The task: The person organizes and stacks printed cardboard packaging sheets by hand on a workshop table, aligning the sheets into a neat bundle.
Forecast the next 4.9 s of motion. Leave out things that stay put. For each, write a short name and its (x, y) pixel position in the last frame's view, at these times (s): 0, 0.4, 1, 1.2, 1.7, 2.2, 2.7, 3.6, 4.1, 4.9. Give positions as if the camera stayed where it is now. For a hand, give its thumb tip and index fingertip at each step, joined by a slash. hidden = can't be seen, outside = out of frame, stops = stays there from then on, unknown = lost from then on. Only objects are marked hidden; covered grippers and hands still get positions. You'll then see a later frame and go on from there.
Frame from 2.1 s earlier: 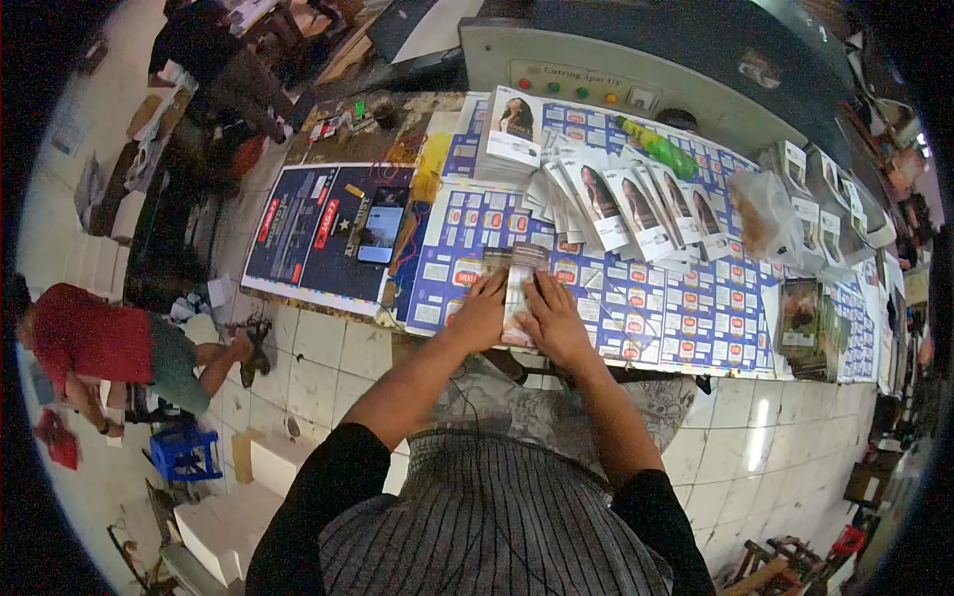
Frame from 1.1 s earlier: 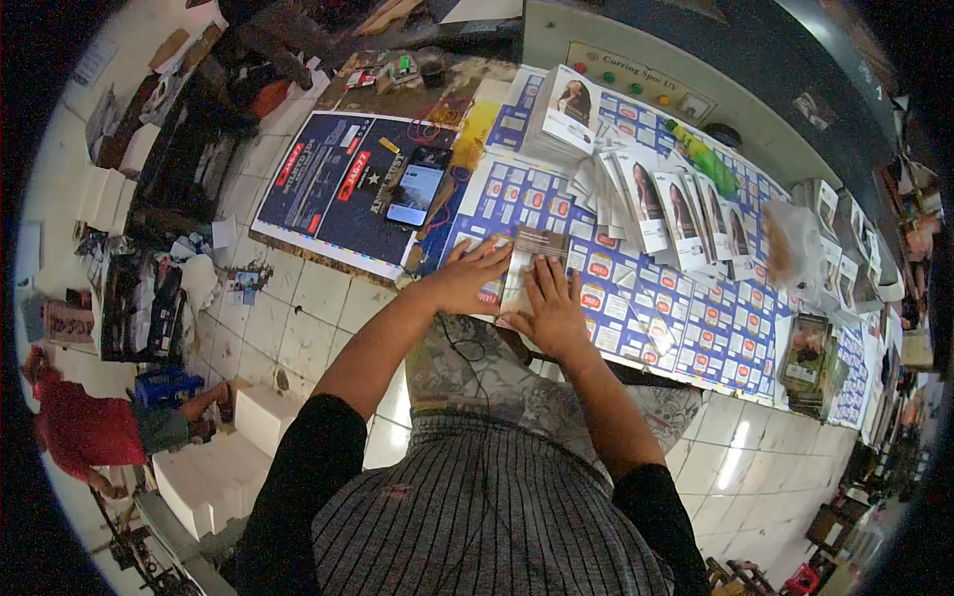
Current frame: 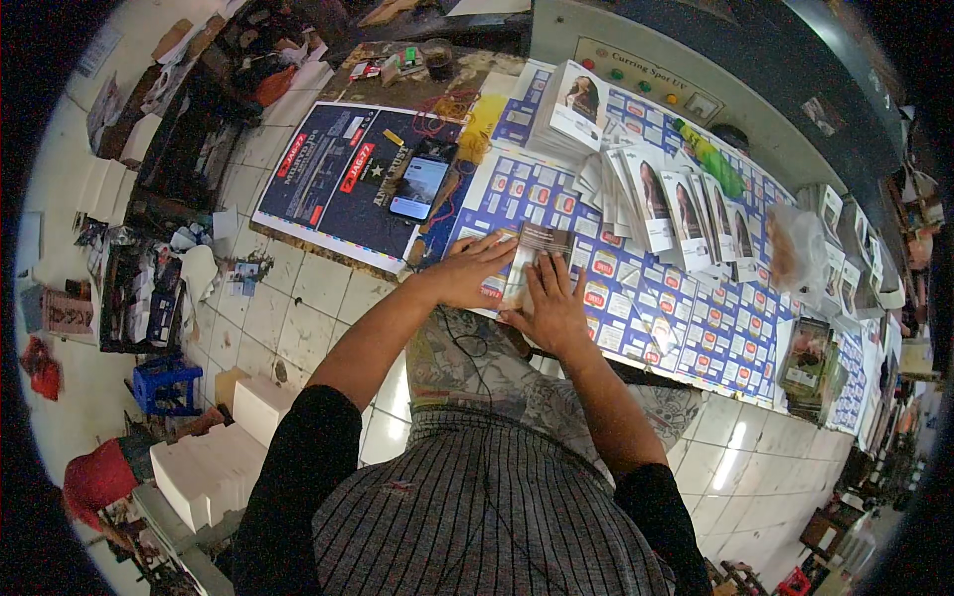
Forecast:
clear plastic creasing tool: (662, 334) (662, 334) (662, 334) (662, 334) (662, 334) (662, 334) (662, 334) (649, 316) (593, 304) (602, 279)
left hand: (498, 303)/(514, 245) (498, 304)/(513, 244) (497, 301)/(516, 249) (495, 299)/(517, 248) (494, 302)/(517, 248) (495, 303)/(516, 252) (500, 304)/(517, 250) (508, 319)/(530, 262) stops
right hand: (505, 310)/(531, 263) (503, 311)/(531, 264) (532, 283)/(559, 242) (533, 285)/(559, 243) (531, 285)/(559, 245) (531, 287)/(558, 246) (524, 295)/(552, 247) (631, 320)/(659, 298) (561, 321)/(563, 290) (583, 296)/(568, 270)

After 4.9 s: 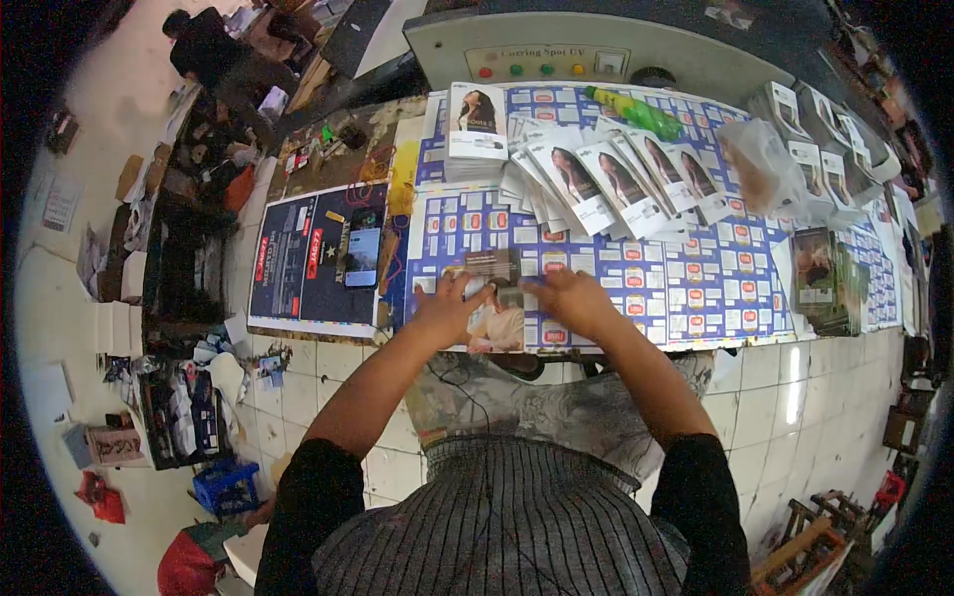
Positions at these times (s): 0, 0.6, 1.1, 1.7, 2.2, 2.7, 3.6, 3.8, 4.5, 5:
brown folded printed packaging sheets: (495, 301) (493, 299) (595, 184) (821, 271) (808, 264) hidden hidden hidden hidden hidden
thick stack of green and white packaging sheets: (818, 276) (818, 276) (818, 276) (818, 276) (817, 274) (782, 292) (488, 329) (471, 322) (329, 320) (398, 296)
left hand: (475, 347)/(489, 285) (464, 332)/(469, 285) (473, 341)/(464, 284) (457, 340)/(451, 283) unknown
right hand: (550, 300)/(526, 280) (514, 305)/(537, 279) (608, 235)/(608, 217) (681, 217)/(711, 205) (807, 278)/(828, 276) (777, 306)/(790, 298) (523, 382)/(530, 383) (530, 365)/(535, 364) (414, 326)/(418, 332) (444, 204)/(450, 190)

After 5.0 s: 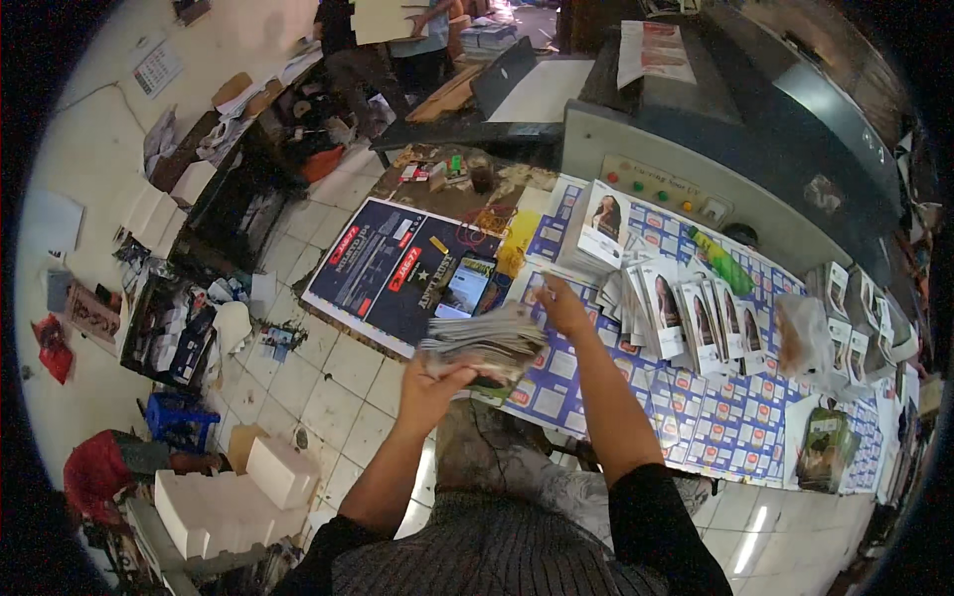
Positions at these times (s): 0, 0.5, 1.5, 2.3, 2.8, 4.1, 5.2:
thick stack of green and white packaging sheets: (481, 350) (570, 382) (580, 383) (584, 389) (597, 381) (588, 387) (639, 481)
left hand: (467, 366)/(456, 336) (572, 398)/(579, 368) (577, 383)/(569, 356) (573, 433)/(561, 357) (573, 428)/(563, 332) (567, 420)/(567, 364) (588, 462)/(610, 437)
right hand: (536, 283)/(541, 271) (616, 410)/(636, 347) (589, 377)/(603, 353) (577, 424)/(612, 367) (587, 414)/(627, 353) (581, 422)/(613, 369) (646, 439)/(639, 422)

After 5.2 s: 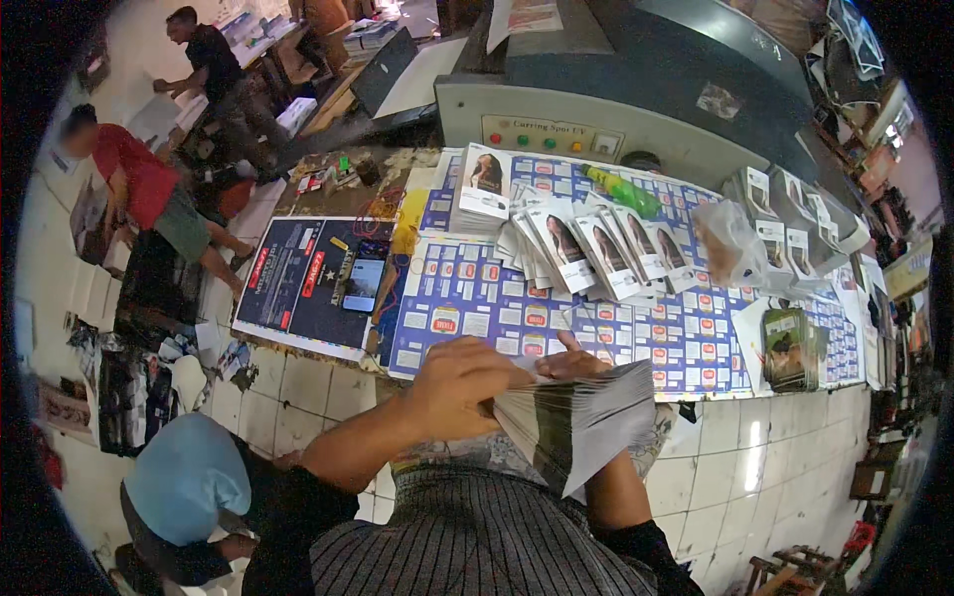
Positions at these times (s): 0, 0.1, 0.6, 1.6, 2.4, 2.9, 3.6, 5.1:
thick stack of green and white packaging sheets: (574, 420) (571, 411) (549, 402) (552, 361) (517, 389) (518, 346) (524, 325) (527, 333)
left hand: (511, 408)/(522, 377) (504, 413)/(510, 377) (521, 427)/(513, 355) (489, 354)/(518, 317) (460, 320)/(524, 355) (507, 343)/(498, 303) (515, 365)/(486, 292) (522, 392)/(491, 302)
right hand: (577, 377)/(563, 361) (590, 370)/(566, 345) (548, 413)/(558, 380) (553, 387)/(568, 359) (546, 419)/(538, 419) (531, 351)/(543, 317) (520, 360)/(555, 302) (522, 395)/(532, 366)

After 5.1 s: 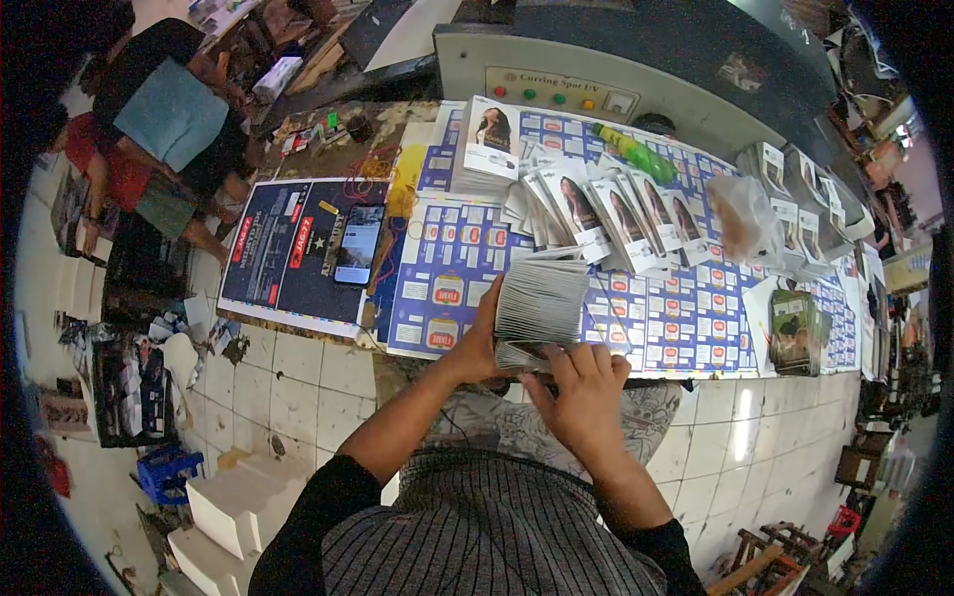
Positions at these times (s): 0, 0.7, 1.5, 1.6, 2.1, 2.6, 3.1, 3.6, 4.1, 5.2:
thick stack of green and white packaging sheets: (540, 307) (544, 306) (524, 305) (537, 304) (605, 396) (549, 372) (566, 407) (570, 427) (586, 463) (601, 414)
thin bunch of white and black packaging sheets: hidden (611, 342) (654, 339) (683, 356) (660, 368) (680, 393) (697, 383) (656, 390) (630, 429) (622, 375)
left hand: (532, 368)/(499, 270) (531, 363)/(507, 277) (528, 324)/(518, 294) (537, 311)/(528, 286) (586, 406)/(616, 344) (524, 398)/(541, 333) (525, 427)/(559, 356) (530, 436)/(555, 369) (542, 466)/(579, 422) (556, 426)/(575, 368)
right hand: (536, 377)/(548, 346) (617, 359)/(621, 351) (673, 350)/(671, 339) (699, 365)/(700, 351) (675, 384)/(676, 368) (703, 401)/(704, 384) (700, 398)/(712, 393) (682, 409)/(683, 401) (648, 435)/(650, 424) (680, 423)/(673, 362)

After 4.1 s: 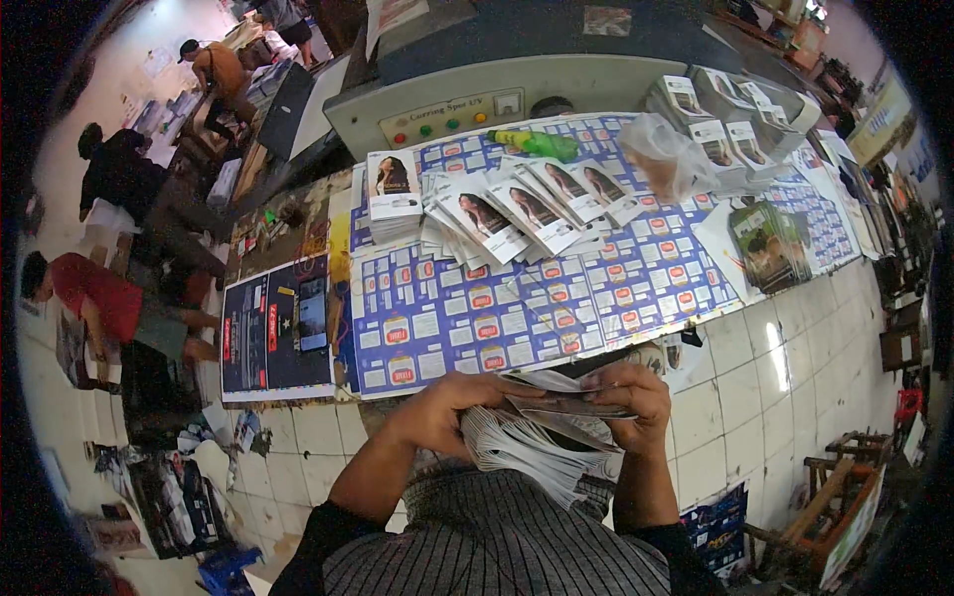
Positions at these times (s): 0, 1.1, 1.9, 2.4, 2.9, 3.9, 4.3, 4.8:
thick stack of green and white packaging sheets: (534, 450) (535, 399) (458, 327) (462, 335) (472, 348) (459, 337) stops
thin bunch of white and black packaging sheets: (569, 405) (545, 356) hidden hidden hidden hidden hidden hidden
left hand: (488, 461)/(514, 412) (500, 422)/(503, 363) (457, 374)/(413, 301) (464, 375)/(417, 315) (481, 382)/(425, 319) (478, 378)/(433, 313) stops
right hand: (590, 406)/(593, 395) (618, 385)/(596, 326) (466, 374)/(486, 295) (473, 372)/(490, 304) (473, 388)/(494, 313) (464, 401)/(464, 319) (450, 400)/(456, 332) (453, 404)/(461, 348)

